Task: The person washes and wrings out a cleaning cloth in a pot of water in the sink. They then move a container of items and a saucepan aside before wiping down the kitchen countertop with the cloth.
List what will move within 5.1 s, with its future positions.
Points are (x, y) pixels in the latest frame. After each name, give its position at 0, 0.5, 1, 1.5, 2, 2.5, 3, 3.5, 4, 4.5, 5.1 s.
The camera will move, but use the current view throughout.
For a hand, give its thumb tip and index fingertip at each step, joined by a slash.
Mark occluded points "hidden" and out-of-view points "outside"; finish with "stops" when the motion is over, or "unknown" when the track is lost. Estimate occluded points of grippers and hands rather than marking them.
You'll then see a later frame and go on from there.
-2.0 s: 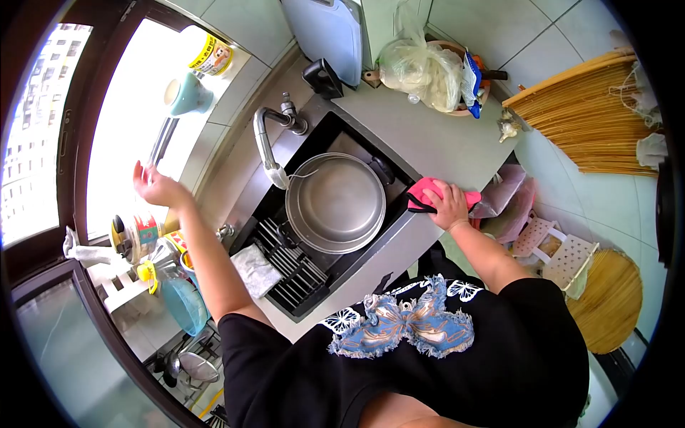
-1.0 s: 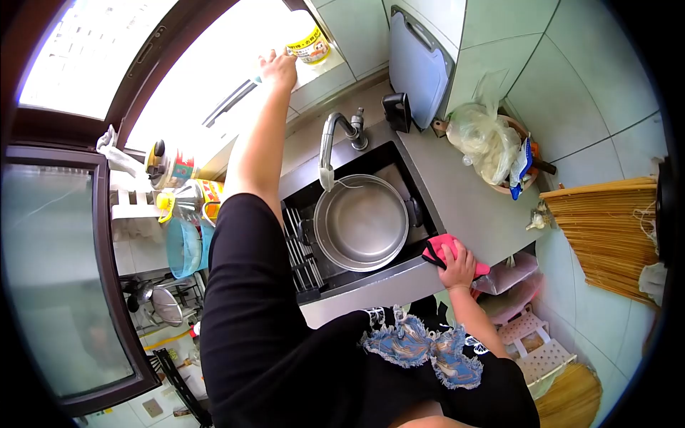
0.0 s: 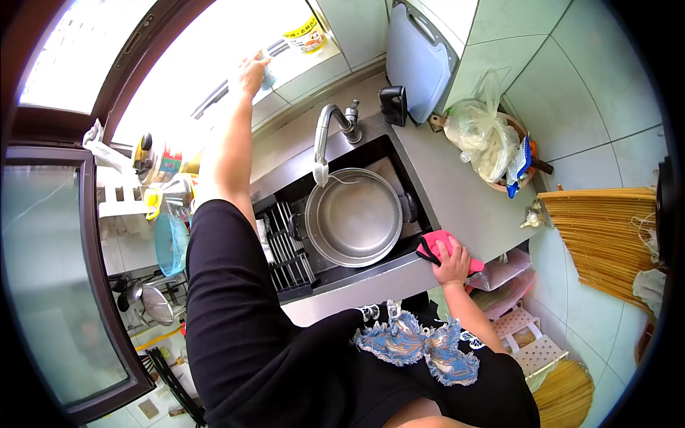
pink cloth with black trim: (442, 249) (443, 250) (443, 249) (443, 248) (443, 250) (444, 249) (443, 249) (444, 249) (443, 248) (443, 248) (379, 123)
pale teal ceramic jar: (263, 76) (249, 84) hidden hidden hidden (242, 80) stops
white tub with yellow label: (303, 32) (303, 32) (303, 32) (287, 47) (279, 56) stops
black knife sharpener with handle: (393, 105) (393, 105) (393, 105) (393, 105) (393, 105) (397, 104) (308, 48) (305, 36) (310, 32) (330, 45) hidden
left hand: (270, 59)/(262, 49) (248, 84)/(250, 68) (307, 19)/(264, 1) (287, 34)/(261, 39) (284, 33)/(245, 11) (395, 100)/(398, 85) (299, 35)/(289, 33) (298, 18)/(287, 17) (300, 10)/outside (357, 163)/(360, 154) (347, 278)/(345, 269)
right hand: (436, 257)/(440, 240) (436, 257)/(440, 240) (435, 260)/(440, 242) (436, 261)/(440, 241) (436, 262)/(441, 241) (436, 262)/(441, 241) (435, 262)/(440, 242) (436, 261)/(440, 241) (436, 262)/(439, 241) (436, 259)/(440, 241) (375, 127)/(383, 106)

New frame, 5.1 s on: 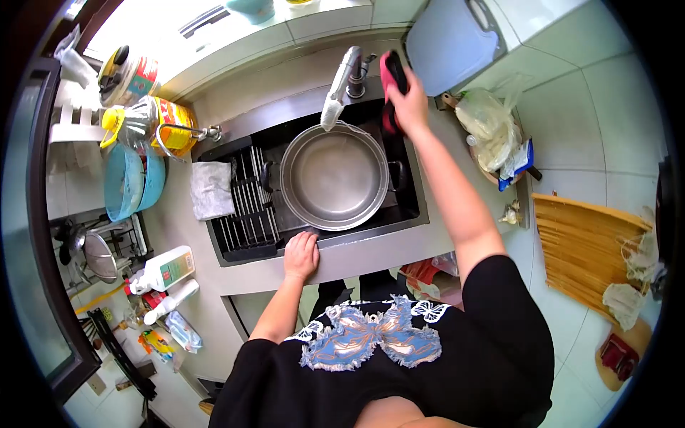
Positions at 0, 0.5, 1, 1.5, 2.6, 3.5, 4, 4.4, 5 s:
pink cloth with black trim: (393, 83) (369, 59) (388, 102) (427, 194) (454, 254) (454, 192) (473, 212) (333, 270) (440, 227)
left hand: (315, 245)/(315, 235) (317, 248)/(316, 235) (314, 246)/(315, 235) (315, 243)/(314, 232) (293, 248)/(284, 234) (295, 249)/(291, 235) (295, 248)/(291, 235) (292, 249)/(288, 233) (296, 250)/(281, 233)
right hand: (389, 85)/(402, 68) (365, 79)/(364, 66) (392, 119)/(379, 104) (429, 208)/(422, 191) (436, 245)/(458, 231) (439, 179)/(450, 160) (463, 196)/(479, 184) (310, 266)/(311, 242) (439, 217)/(455, 203)

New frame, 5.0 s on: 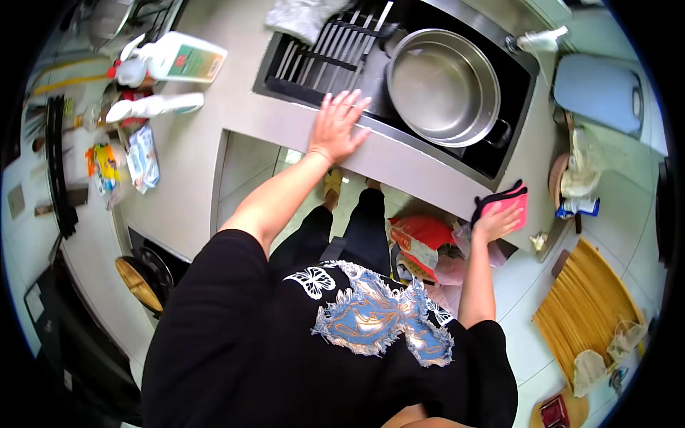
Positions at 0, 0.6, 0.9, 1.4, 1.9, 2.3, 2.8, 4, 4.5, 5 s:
pink cloth with black trim: (503, 210) (247, 121) (267, 131) (398, 178) (546, 167) (537, 164) (533, 174) stops
white spray bottle: (156, 106) (156, 106) (156, 106) (155, 117) (176, 114) (281, 42) (471, 62) (484, 127) (488, 120) (493, 80)
left hand: (368, 128)/(369, 98) (240, 193)/(228, 176) (182, 137)/(154, 140) (176, 109)/(157, 115) (227, 122)/(193, 98) (332, 83)/(296, 40) (470, 114)/(461, 69) outside outside outside/(516, 7)
right hand: (499, 202)/(519, 200) (243, 140)/(224, 119) (275, 150)/(242, 137) (399, 204)/(382, 178) (544, 187)/(562, 171) (530, 171)/(547, 158) (453, 143)/(483, 100) (444, 143)/(458, 131) (447, 139)/(461, 127) (446, 109)/(459, 93)

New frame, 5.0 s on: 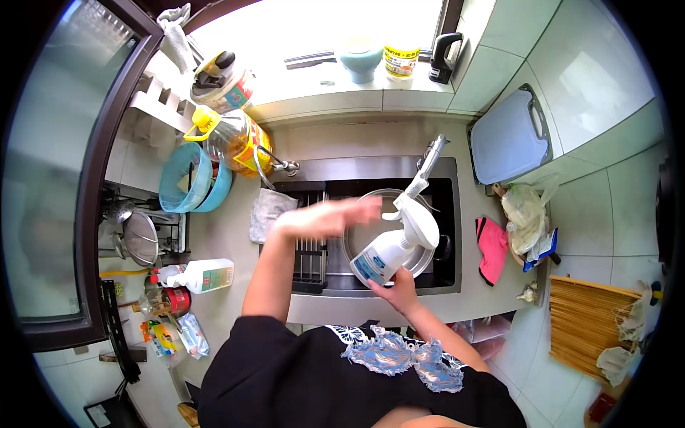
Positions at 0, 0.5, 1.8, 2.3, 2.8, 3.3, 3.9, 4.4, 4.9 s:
white spray bottle: (394, 246) (329, 177) (341, 68) hidden hidden hidden (314, 74) stops
left hand: (343, 231)/(376, 201) (342, 204)/(331, 178) (354, 67)/(340, 55) (406, 61)/(379, 55) (384, 61)/(352, 37) (386, 65)/(364, 46) (341, 69)/(332, 68) (335, 67)/(326, 68) (330, 69)/(322, 70)
right hand: (369, 284)/(378, 264) (465, 250)/(463, 242) (474, 257)/(477, 255) stops

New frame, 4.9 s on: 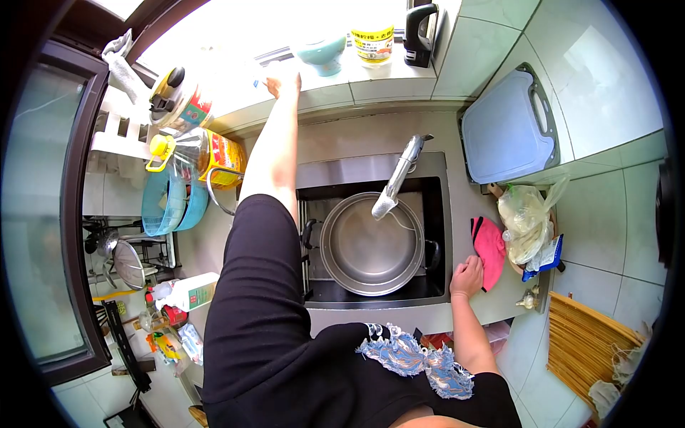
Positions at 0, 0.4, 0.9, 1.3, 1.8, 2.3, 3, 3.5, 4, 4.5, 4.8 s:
white spray bottle: (270, 77) (279, 74) hidden hidden hidden hidden hidden hidden hidden (261, 92) (261, 92)
white pump bottle with green label: (194, 292) (194, 292) (194, 292) (194, 292) (192, 292) (197, 309) (243, 153) (261, 85) (252, 69) (242, 64) (242, 64)
left hand: (290, 66)/(282, 68) (283, 65)/(285, 66) (332, 244)/(329, 234) (241, 324)/(236, 318) (195, 298)/(175, 290) (203, 312)/(186, 308) (236, 138)/(202, 131) (262, 60)/(242, 62) (258, 50)/(234, 55) (345, 215)/(347, 203) (322, 310)/(326, 304)
right hand: (466, 265)/(469, 263) (465, 265)/(468, 263) (465, 261)/(467, 260) (465, 258)/(468, 258) (454, 287)/(459, 272) (452, 299)/(454, 284) (453, 288)/(467, 271) (454, 288)/(468, 270) (453, 288)/(467, 270) (454, 285)/(466, 269) (474, 271)/(492, 257)

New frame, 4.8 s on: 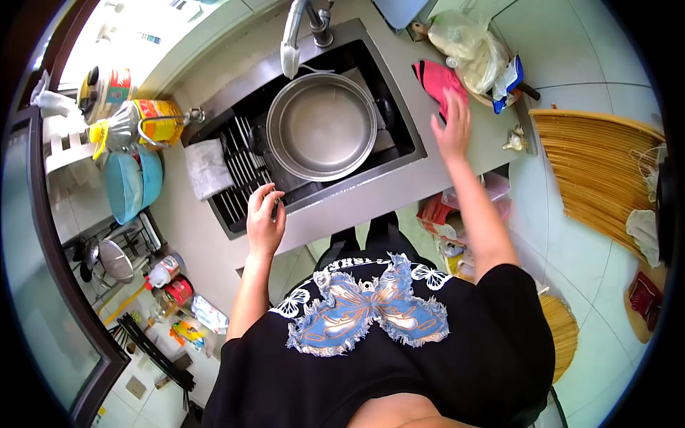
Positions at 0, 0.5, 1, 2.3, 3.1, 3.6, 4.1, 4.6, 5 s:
pink cloth with black trim: (441, 86) (446, 122) (327, 194) (243, 281) (201, 232) (179, 177) (180, 160) (210, 244) (268, 241)
left hand: (279, 204)/(280, 194) (287, 265)/(283, 258) (276, 306)/(273, 303) (262, 279)/(231, 283) (211, 226)/(190, 230) (185, 175)/(175, 176) (188, 165)/(177, 153) (226, 248)/(210, 238) (262, 247)/(257, 236)
right hand: (435, 114)/(446, 90) (443, 145)/(436, 125) (325, 216)/(307, 207) (355, 211)/(344, 195) (368, 165)/(374, 163) (363, 175)/(366, 175) (359, 181)/(362, 180) (360, 176)/(365, 174) (357, 175)/(363, 174)

